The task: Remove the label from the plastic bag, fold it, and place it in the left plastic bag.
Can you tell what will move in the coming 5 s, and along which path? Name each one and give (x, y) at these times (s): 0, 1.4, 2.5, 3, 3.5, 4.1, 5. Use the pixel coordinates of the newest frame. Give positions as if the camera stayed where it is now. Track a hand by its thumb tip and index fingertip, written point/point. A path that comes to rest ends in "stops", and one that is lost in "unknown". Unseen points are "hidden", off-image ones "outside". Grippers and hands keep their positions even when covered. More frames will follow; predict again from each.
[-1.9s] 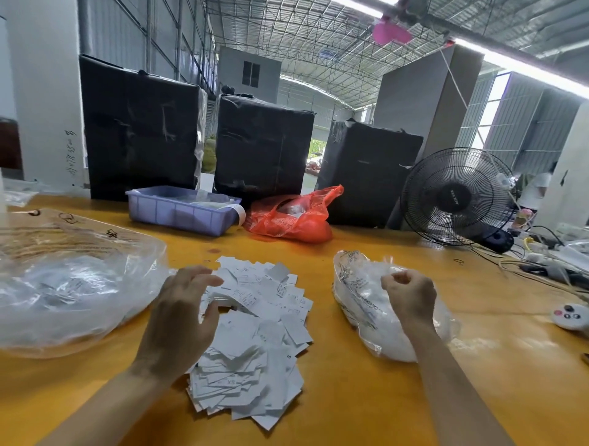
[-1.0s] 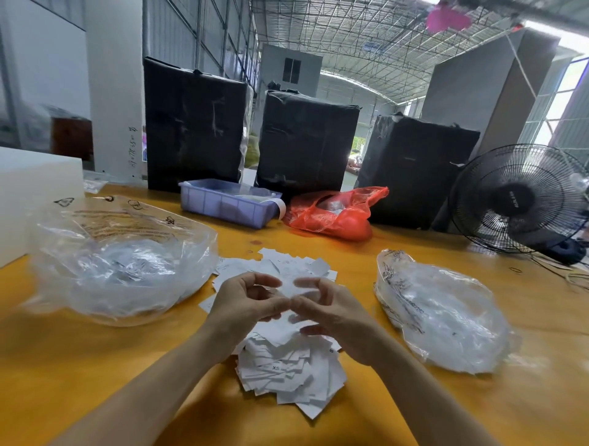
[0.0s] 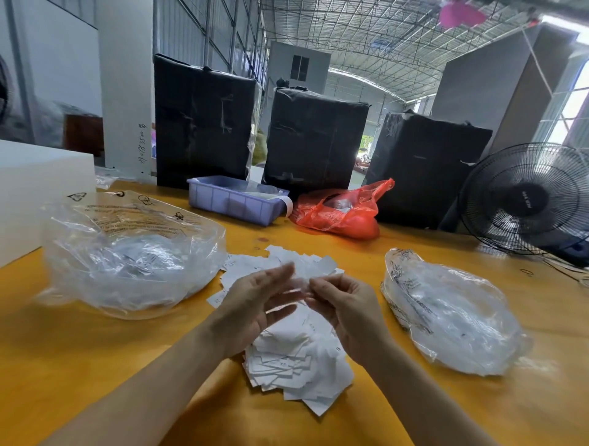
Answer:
small clear plastic sleeve: (299, 284) (277, 285) (287, 281) (301, 290) (296, 299) stops
white printed paper label: hidden (311, 295) (299, 294) (309, 284) (334, 266) (324, 275) (321, 278)
left hand: (289, 266)/(298, 274) (269, 271)/(271, 276) (281, 283)/(282, 268) (312, 301)/(301, 280) (298, 289)/(298, 295) (301, 290)/(302, 295) (301, 292)/(303, 294)
right hand: (310, 281)/(310, 285) (317, 294)/(322, 298) (293, 285)/(295, 302) (307, 293)/(306, 301) (324, 273)/(339, 249) (320, 269)/(323, 268) (319, 273)/(320, 274)

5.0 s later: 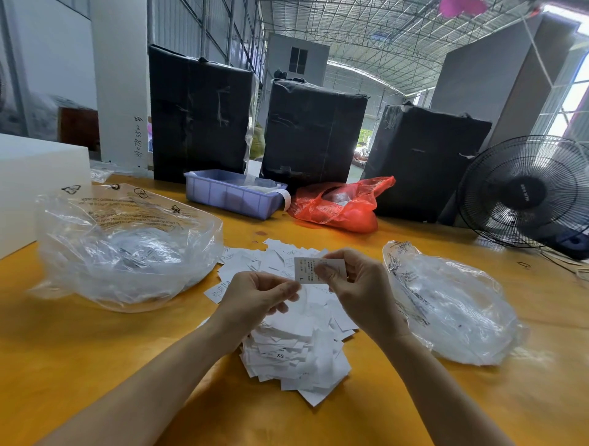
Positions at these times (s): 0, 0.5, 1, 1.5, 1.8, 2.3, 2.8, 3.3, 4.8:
small clear plastic sleeve: (294, 294) (292, 294) (292, 296) (289, 296) (287, 286) (295, 284) (295, 296) (295, 287) (307, 288)
white printed paper label: (318, 270) (312, 289) (310, 293) (297, 294) (293, 280) (299, 277) (295, 296) (295, 286) (307, 288)
left hand: (298, 284)/(300, 286) (295, 280)/(298, 286) (294, 277)/(297, 292) (291, 276)/(295, 285) (283, 266)/(288, 275) (290, 271)/(292, 277) (291, 272)/(293, 283) (296, 266)/(295, 275) (307, 291)/(305, 296)
right hand: (316, 265)/(318, 266) (307, 289)/(309, 286) (309, 293)/(307, 289) (293, 284)/(297, 257) (278, 301)/(297, 247) (304, 277)/(306, 249) (309, 276)/(300, 271) (308, 274)/(302, 257) (315, 276)/(316, 273)

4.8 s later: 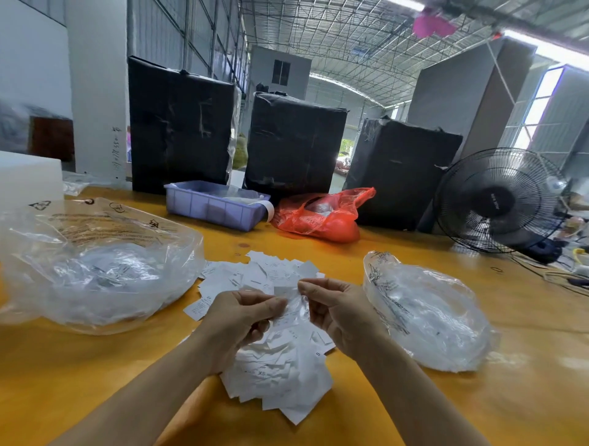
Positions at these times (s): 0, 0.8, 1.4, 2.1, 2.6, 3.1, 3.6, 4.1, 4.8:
white printed paper label: (289, 302) hidden hidden (129, 276) stops
small clear plastic sleeve: hidden hidden hidden (293, 298) (287, 312) (271, 306) (259, 296) (241, 279) (264, 287)
white printed paper label: hidden hidden hidden hidden hidden hidden hidden (265, 322) (288, 299)
left hand: (289, 305)/(287, 309) (98, 256)/(104, 253) (132, 258)/(85, 253) (291, 281)/(298, 305) (291, 291)/(296, 302) (265, 296)/(263, 296) (249, 283)/(243, 278) (235, 278)/(230, 271) (272, 288)/(254, 263)
right hand: (297, 289)/(297, 286) (402, 316)/(416, 322) (419, 320)/(428, 327) (302, 275)/(302, 284) (288, 288)/(309, 298) (418, 273)/(416, 272) (344, 268)/(339, 263) (269, 318)/(264, 323) (283, 288)/(280, 292)

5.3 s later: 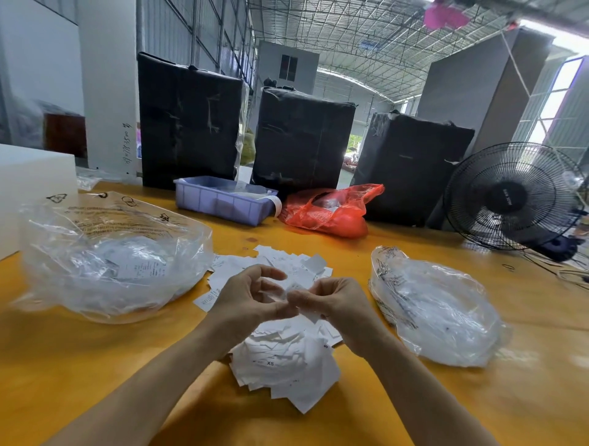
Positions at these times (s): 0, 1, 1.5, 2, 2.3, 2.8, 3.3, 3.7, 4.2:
small clear plastic sleeve: (281, 292) (289, 291) (285, 288) (285, 285) (281, 285) (283, 291) (287, 292) (287, 305) (284, 302)
white printed paper label: (305, 302) (329, 278) (316, 273) (317, 273) (318, 271) (317, 278) (303, 283) stops
left hand: (302, 313)/(288, 278) (288, 302)/(278, 288) (287, 304)/(274, 287) (286, 299)/(270, 282) (279, 289)/(264, 273) (277, 306)/(287, 286) (288, 304)/(281, 281) (293, 296)/(280, 299) (286, 288)/(283, 290)
right hand: (286, 295)/(303, 308) (321, 268)/(323, 258) (316, 266)/(318, 255) (319, 267)/(316, 260) (305, 275)/(312, 260) (317, 280)/(313, 265) (294, 284)/(294, 290) (289, 300)/(292, 301) (288, 291)/(292, 295)

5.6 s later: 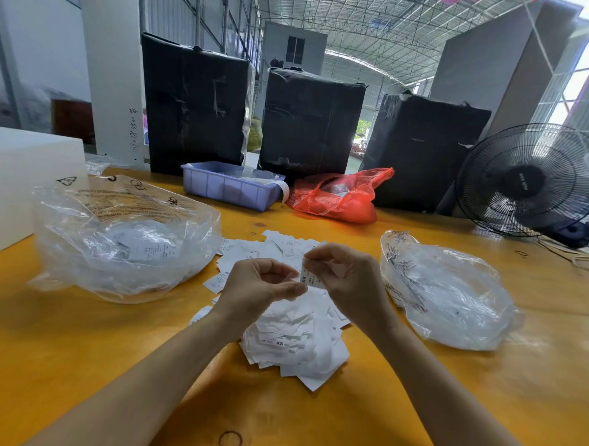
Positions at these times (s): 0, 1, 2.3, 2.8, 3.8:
small clear plastic sleeve: (298, 288) (298, 286) (294, 292) (294, 283) (280, 279)
white printed paper label: (314, 274) (311, 279) (307, 291) (303, 278) (281, 277)
left hand: (308, 292)/(298, 277) (307, 288)/(298, 276) (297, 278)/(297, 276) (291, 269)/(292, 270) (284, 253)/(288, 257)
right hand: (309, 263)/(305, 257) (302, 274)/(294, 266) (299, 299)/(302, 277) (306, 271)/(313, 256) (287, 267)/(290, 248)

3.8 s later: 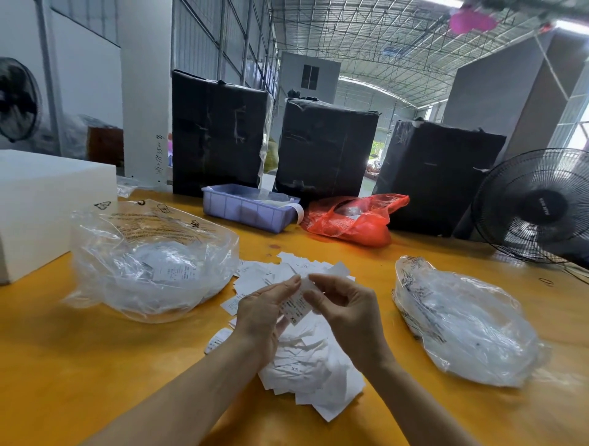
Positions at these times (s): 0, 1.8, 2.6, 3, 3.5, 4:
white printed paper label: (297, 302) hidden (175, 271) stops
small clear plastic sleeve: hidden hidden (296, 296) (292, 294) (296, 305) (283, 295)
left hand: (300, 278)/(304, 282) (233, 270)/(228, 242) (301, 307)/(308, 318) (298, 303)/(298, 313) (322, 323)/(308, 298) (282, 301)/(274, 294)
right hand: (302, 292)/(306, 273) (443, 298)/(456, 320) (313, 281)/(303, 297) (297, 305)/(297, 305) (304, 298)/(312, 312) (325, 297)/(327, 294)

